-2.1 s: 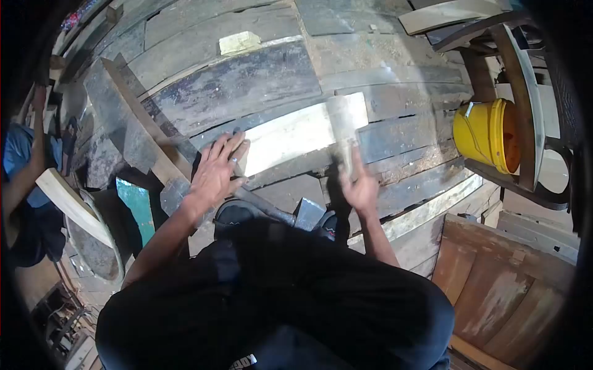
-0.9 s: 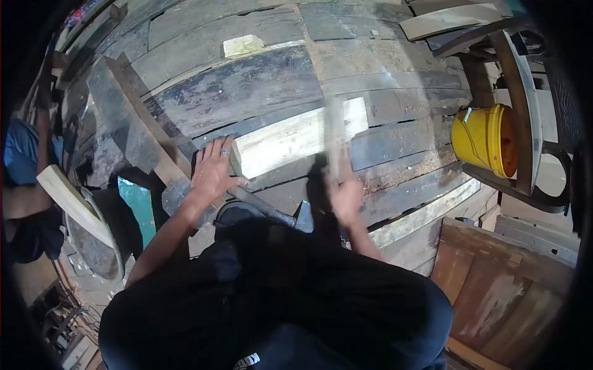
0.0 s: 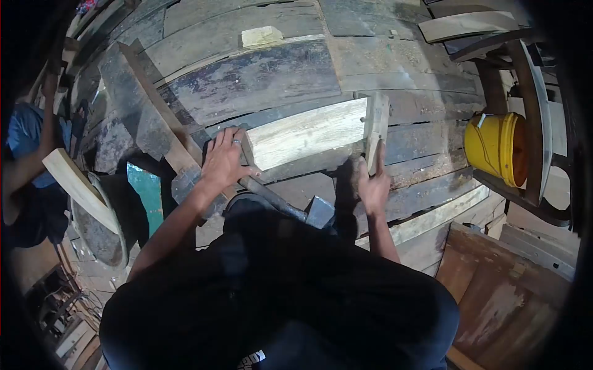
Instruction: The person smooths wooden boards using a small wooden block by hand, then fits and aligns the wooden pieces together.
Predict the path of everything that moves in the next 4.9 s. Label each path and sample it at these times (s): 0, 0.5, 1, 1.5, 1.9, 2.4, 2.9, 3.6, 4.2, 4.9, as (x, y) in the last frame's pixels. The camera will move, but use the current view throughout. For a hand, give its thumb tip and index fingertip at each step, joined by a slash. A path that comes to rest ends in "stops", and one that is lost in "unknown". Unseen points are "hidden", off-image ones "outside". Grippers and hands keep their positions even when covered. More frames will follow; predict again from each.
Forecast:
wooden sanding block with handle: (376, 131) (375, 129) (380, 132) (390, 141) (341, 152) (333, 153) (319, 153) (368, 133) (358, 132) (294, 164)
left hand: (255, 174)/(241, 129) (254, 174)/(242, 128) (253, 175)/(260, 130) (255, 174)/(262, 130) (254, 173)/(262, 129) (254, 176)/(263, 129) (252, 175)/(254, 126) (253, 175)/(252, 126) (258, 169)/(246, 124) (256, 169)/(246, 124)
right hand: (353, 161)/(373, 140) (362, 157)/(384, 136) (368, 162)/(390, 141) (369, 170)/(389, 148) (345, 191)/(353, 164) (340, 195)/(347, 164) (335, 192)/(339, 162) (349, 166)/(367, 145) (345, 164)/(363, 143) (313, 201)/(318, 171)

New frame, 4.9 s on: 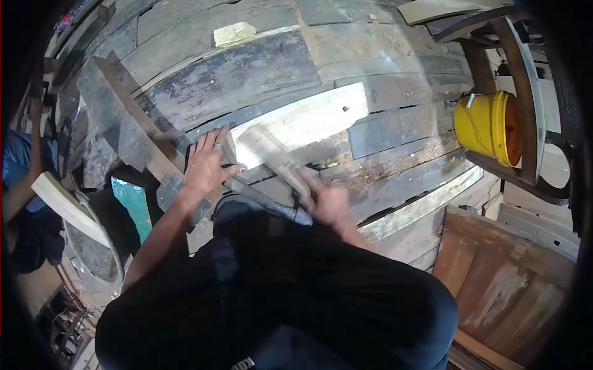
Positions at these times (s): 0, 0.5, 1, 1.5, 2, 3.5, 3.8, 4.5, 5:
pale wooden board: (300, 123) (299, 124) (300, 124) (300, 123) (300, 123) (312, 131) (312, 125) stops
wooden sanding block with handle: (277, 161) (298, 153) (274, 159) (269, 167) (278, 163) (399, 124) (397, 120) (386, 130) (384, 125)
left hand: (239, 169)/(224, 125) (239, 169)/(224, 125) (238, 169)/(224, 125) (237, 171)/(225, 125) (238, 177)/(226, 125) (249, 150)/(236, 132) (250, 159)/(240, 144) stops
right hand: (301, 197)/(303, 165) (316, 188)/(318, 158) (300, 194)/(298, 162) (294, 201)/(290, 171) (303, 201)/(301, 170) (382, 166)/(404, 143) (379, 160)/(404, 138) (367, 167)/(386, 144) (367, 160)/(390, 140)

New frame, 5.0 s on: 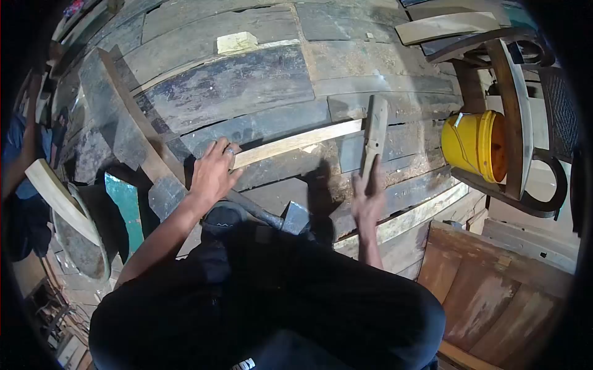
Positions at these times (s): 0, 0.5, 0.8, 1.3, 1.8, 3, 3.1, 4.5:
wooden sanding block with handle: (373, 141) (365, 149) (363, 155) (380, 148) (378, 146) (278, 187) (314, 176) (276, 190)
right hand: (355, 174)/(378, 155) (350, 187)/(370, 163) (367, 194)/(379, 167) (382, 184)/(397, 155) (365, 182)/(383, 159) (302, 223)/(302, 194) (325, 212)/(332, 188) (304, 219)/(302, 193)

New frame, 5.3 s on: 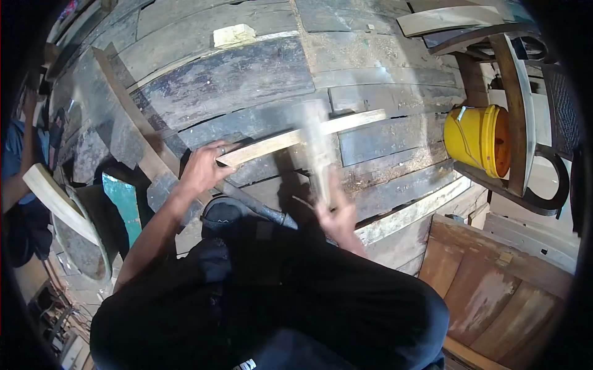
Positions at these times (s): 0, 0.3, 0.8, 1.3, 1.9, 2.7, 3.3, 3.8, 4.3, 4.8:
wooden sanding block with handle: (319, 153) (374, 140) (384, 133) (384, 130) (341, 142) (382, 143) (347, 150) (332, 156) (325, 157) (299, 170)
right hand: (314, 199)/(333, 166) (358, 176)/(379, 153) (370, 168)/(389, 146) (366, 163)/(387, 140) (335, 183)/(354, 153) (368, 178)/(385, 154) (337, 191)/(355, 164) (329, 200)/(339, 175) (327, 202)/(343, 171) (313, 212)/(318, 182)

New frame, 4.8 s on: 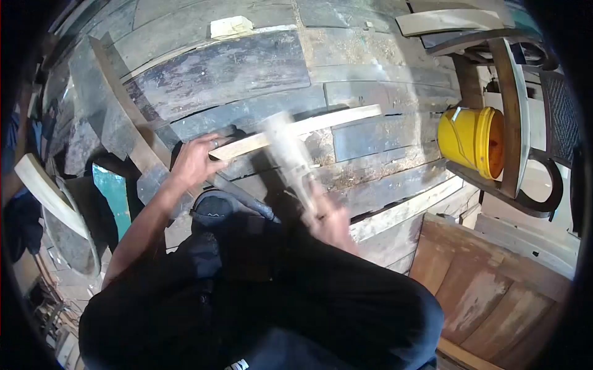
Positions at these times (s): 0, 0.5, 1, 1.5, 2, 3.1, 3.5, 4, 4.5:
wooden sanding block with handle: (292, 164) (271, 175) (279, 172) (267, 177) (277, 171) (313, 154) (271, 180) (264, 179) (278, 177)
right hand: (306, 207)/(311, 177) (301, 215)/(298, 184) (300, 218)/(300, 187) (296, 217)/(294, 187) (304, 211)/(309, 178) (329, 197)/(333, 168) (299, 215)/(295, 187) (295, 222)/(292, 190) (306, 218)/(307, 186)

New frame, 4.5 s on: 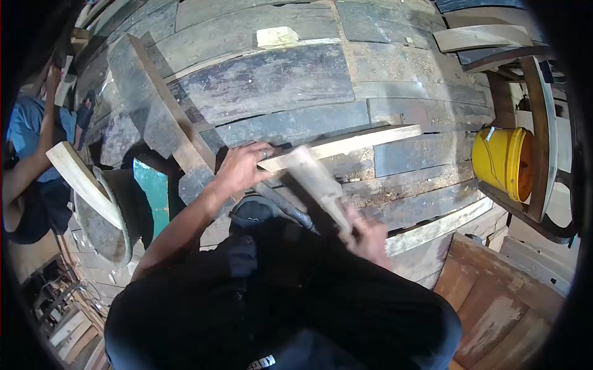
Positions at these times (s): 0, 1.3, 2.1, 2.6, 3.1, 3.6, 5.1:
pale wooden board: (340, 144) (337, 144) (340, 144) (340, 144) (342, 144) (344, 140) (340, 117)
wooden sanding block with handle: (320, 188) (395, 161) (367, 162) (369, 159) (362, 165) (341, 165) (303, 162)
left hand: (270, 173)/(274, 150) (275, 173)/(276, 149) (274, 173)/(276, 149) (272, 174)/(279, 148) (273, 175)/(279, 148) (277, 174)/(275, 151) (275, 156)/(272, 135)
right hand: (343, 229)/(347, 199) (376, 200)/(397, 178) (365, 206)/(380, 179) (371, 201)/(385, 174) (362, 206)/(379, 177) (350, 213)/(360, 182) (329, 210)/(327, 176)

